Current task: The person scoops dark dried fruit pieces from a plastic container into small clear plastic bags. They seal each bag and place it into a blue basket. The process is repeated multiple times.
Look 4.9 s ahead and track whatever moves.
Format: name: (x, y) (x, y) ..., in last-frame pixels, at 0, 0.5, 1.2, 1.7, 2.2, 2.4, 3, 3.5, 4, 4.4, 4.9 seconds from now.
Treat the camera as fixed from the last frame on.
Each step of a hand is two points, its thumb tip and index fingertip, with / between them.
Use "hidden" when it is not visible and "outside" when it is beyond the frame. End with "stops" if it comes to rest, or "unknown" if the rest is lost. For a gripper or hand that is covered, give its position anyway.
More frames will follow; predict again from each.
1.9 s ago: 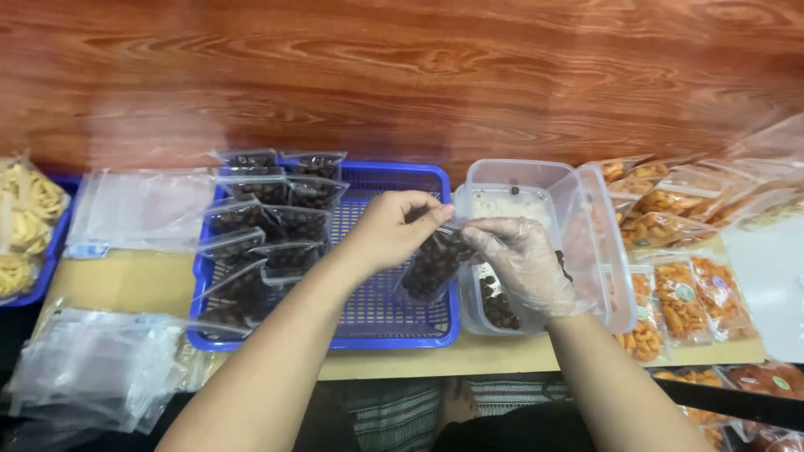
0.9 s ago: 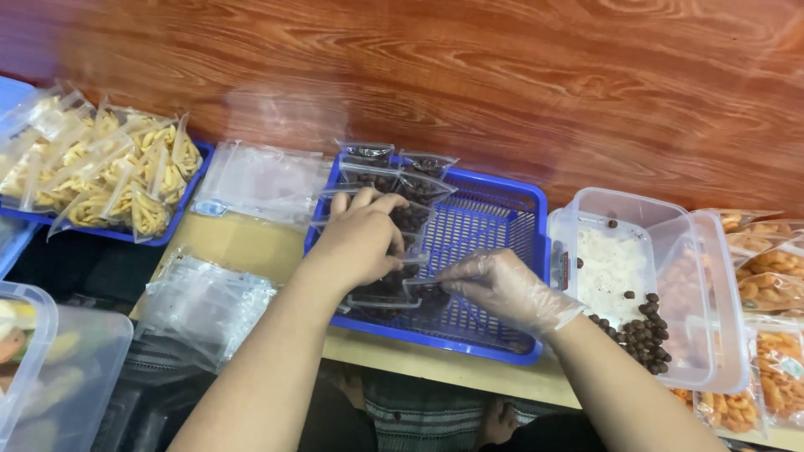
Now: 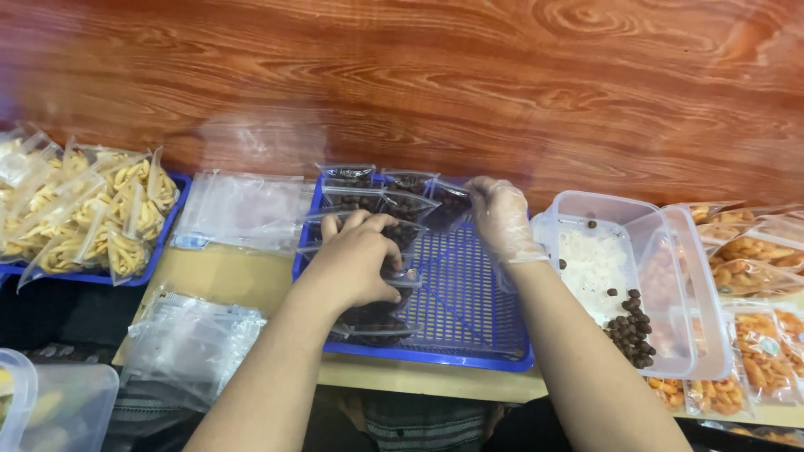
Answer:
small clear zip bag: hidden hidden hidden hidden hidden (450, 323) (516, 267) (577, 263) (608, 252) (624, 265) (647, 256)
left hand: (393, 303)/(395, 277) (404, 284)/(391, 261) (399, 256)/(395, 248) (456, 279)/(454, 266) (478, 280)/(479, 266) (482, 272)/(485, 264) (518, 244)/(528, 242) (595, 314)/(610, 228) (594, 294)/(590, 183) (649, 305)/(596, 175) (669, 300)/(675, 198)
right hand: (470, 194)/(463, 186) (451, 190)/(467, 165) (447, 213)/(487, 162) (449, 352)/(443, 334) (472, 343)/(470, 341) (475, 320)/(479, 324) (567, 263)/(565, 237) (597, 262)/(595, 254) (643, 267)/(638, 260) (642, 279)/(632, 276) (655, 279)/(661, 253)

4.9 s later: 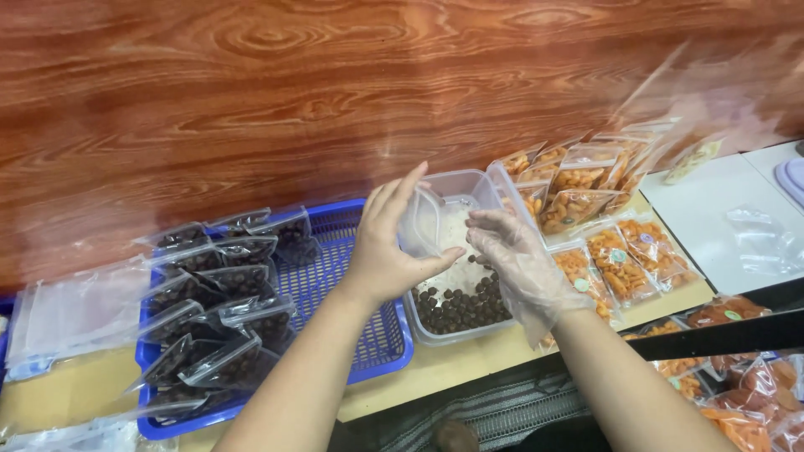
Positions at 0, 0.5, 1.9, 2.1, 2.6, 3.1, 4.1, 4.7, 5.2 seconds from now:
small clear zip bag: (425, 223) (450, 260) (460, 259) (462, 259) (462, 232) (467, 228) (465, 236) (457, 234) (468, 228)
left hand: (460, 255)/(423, 165) (455, 276)/(481, 224) (441, 298)/(444, 219) (436, 291)/(435, 231) (421, 221)/(411, 211) (418, 216)/(412, 201) (408, 215)/(409, 222) (407, 215)/(410, 216) (417, 234)/(423, 203)
right hand: (470, 236)/(473, 210) (460, 262)/(451, 255) (493, 276)/(473, 255) (496, 277)/(480, 250) (494, 263)/(486, 231) (498, 251)/(495, 218) (496, 265)/(485, 236) (495, 259)/(484, 240) (517, 242)/(505, 244)

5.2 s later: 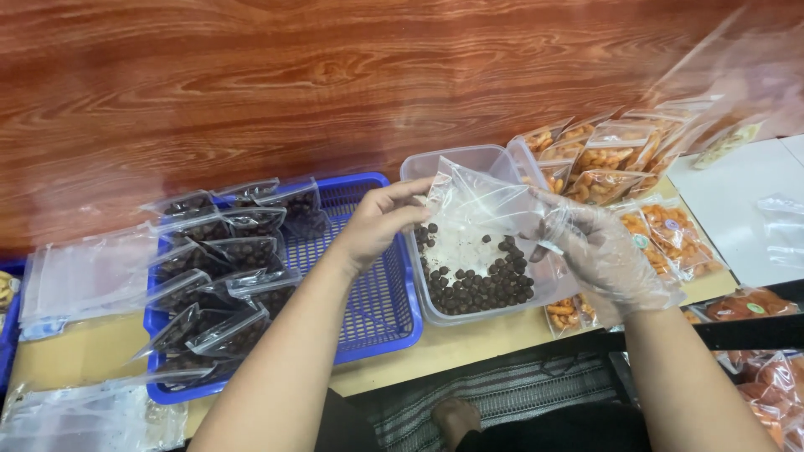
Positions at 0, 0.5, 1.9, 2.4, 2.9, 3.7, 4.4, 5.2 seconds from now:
small clear zip bag: (487, 207) (497, 207) (497, 208) (497, 213) (493, 222) (491, 216) (478, 241) (399, 244)
left hand: (433, 211)/(440, 179) (429, 193)/(441, 192) (428, 192)/(436, 190) (422, 192)/(434, 195) (426, 216)/(436, 205) (425, 187)/(432, 182) (439, 271)/(436, 204) (479, 293)/(482, 228)
right hand: (539, 224)/(526, 225) (543, 217)/(528, 188) (539, 215)/(522, 196) (547, 218)/(526, 200) (535, 220)/(514, 206) (542, 217)/(518, 209) (495, 262)/(485, 233) (456, 268)/(442, 269)

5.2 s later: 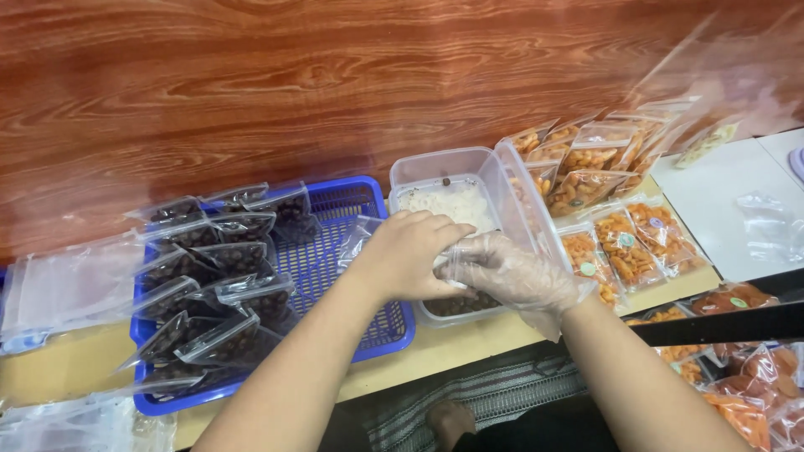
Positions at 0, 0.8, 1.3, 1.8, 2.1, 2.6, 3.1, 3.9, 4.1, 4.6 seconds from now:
small clear zip bag: (389, 249) (396, 227) (395, 228) (393, 228) (388, 235) (389, 238) (355, 249) (383, 249) (381, 249) (391, 247)
dark dried fruit pieces: (462, 303) (462, 303) (462, 303) (462, 303) (462, 303) (453, 281) (452, 256) (455, 244) (445, 243) (465, 297)
left hand: (469, 295)/(472, 231) (428, 251)/(408, 196) (425, 253)/(406, 200) (422, 256)/(407, 200) (426, 259)/(409, 202) (427, 266)/(410, 205) (437, 270)/(428, 214) (466, 277)/(449, 213) (468, 273)/(450, 210) (470, 282)/(458, 215)
right hand: (446, 271)/(432, 272) (420, 247)/(402, 221) (442, 211)/(442, 184) (424, 252)/(418, 250) (433, 279)/(423, 255) (434, 293)/(432, 286) (440, 273)/(438, 244) (462, 237)/(453, 219) (456, 239)/(452, 215) (449, 246)/(450, 210)

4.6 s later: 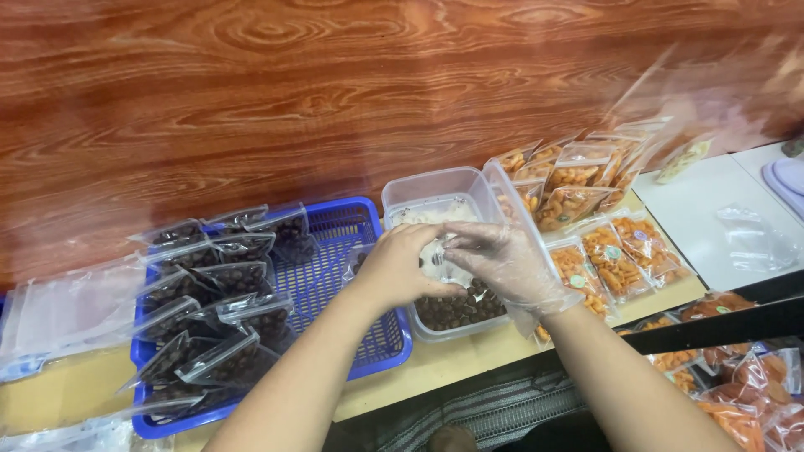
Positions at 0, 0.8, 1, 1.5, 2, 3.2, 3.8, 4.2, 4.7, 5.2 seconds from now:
small clear zip bag: (387, 261) (365, 262) (363, 261) (365, 262) (378, 268) (373, 252) (379, 259) (396, 258) (380, 259) (374, 260)
dark dried fruit pieces: (460, 308) (449, 306) (447, 303) (452, 293) (445, 252) (452, 297) (452, 248) (471, 236) (457, 308) (457, 308)
left hand: (464, 293)/(450, 229) (446, 280)/(428, 221) (443, 284)/(426, 221) (444, 284)/(430, 225) (463, 282)/(440, 225) (433, 274)/(417, 216) (455, 280)/(441, 220) (478, 272)/(457, 214) (459, 274)/(441, 217) (452, 273)/(433, 217)
right hand: (443, 259)/(442, 225) (443, 304)/(443, 286) (445, 317)/(443, 295) (451, 304)/(443, 286) (450, 250)/(448, 225) (420, 299)/(421, 284) (454, 254)/(454, 224) (475, 247)/(459, 213) (465, 264)/(459, 241) (469, 283)/(460, 268)

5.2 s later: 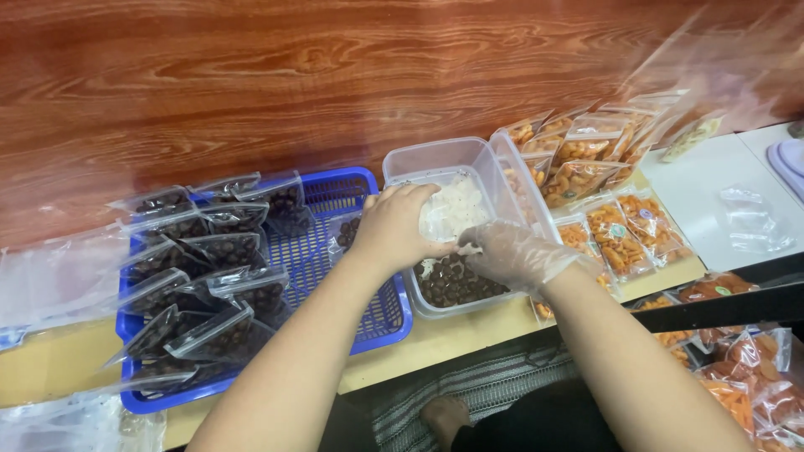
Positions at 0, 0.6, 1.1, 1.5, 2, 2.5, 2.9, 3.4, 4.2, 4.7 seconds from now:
small clear zip bag: (374, 232) (371, 226) (368, 232) (370, 231) (377, 235) (387, 234) (387, 234) (389, 232) (393, 212) (386, 208)
dark dried fruit pieces: (457, 280) (446, 277) (441, 276) (447, 263) (460, 221) (460, 208) (459, 206) (458, 207) (447, 286) (447, 286)
left hand: (457, 247)/(438, 187) (447, 258)/(436, 193) (439, 269)/(429, 193) (442, 263)/(432, 195) (464, 258)/(443, 196) (478, 244)/(444, 188) (476, 241)/(445, 183) (476, 241)/(447, 181) (436, 236)/(413, 178) (426, 228)/(402, 173)
right hand: (472, 258)/(462, 243) (450, 280)/(443, 263) (426, 285)/(425, 268) (436, 279)/(433, 261) (449, 216)/(457, 198) (468, 192)/(460, 178) (466, 199)/(457, 178) (465, 198)/(462, 170) (419, 243)/(419, 222) (412, 238)/(411, 223)

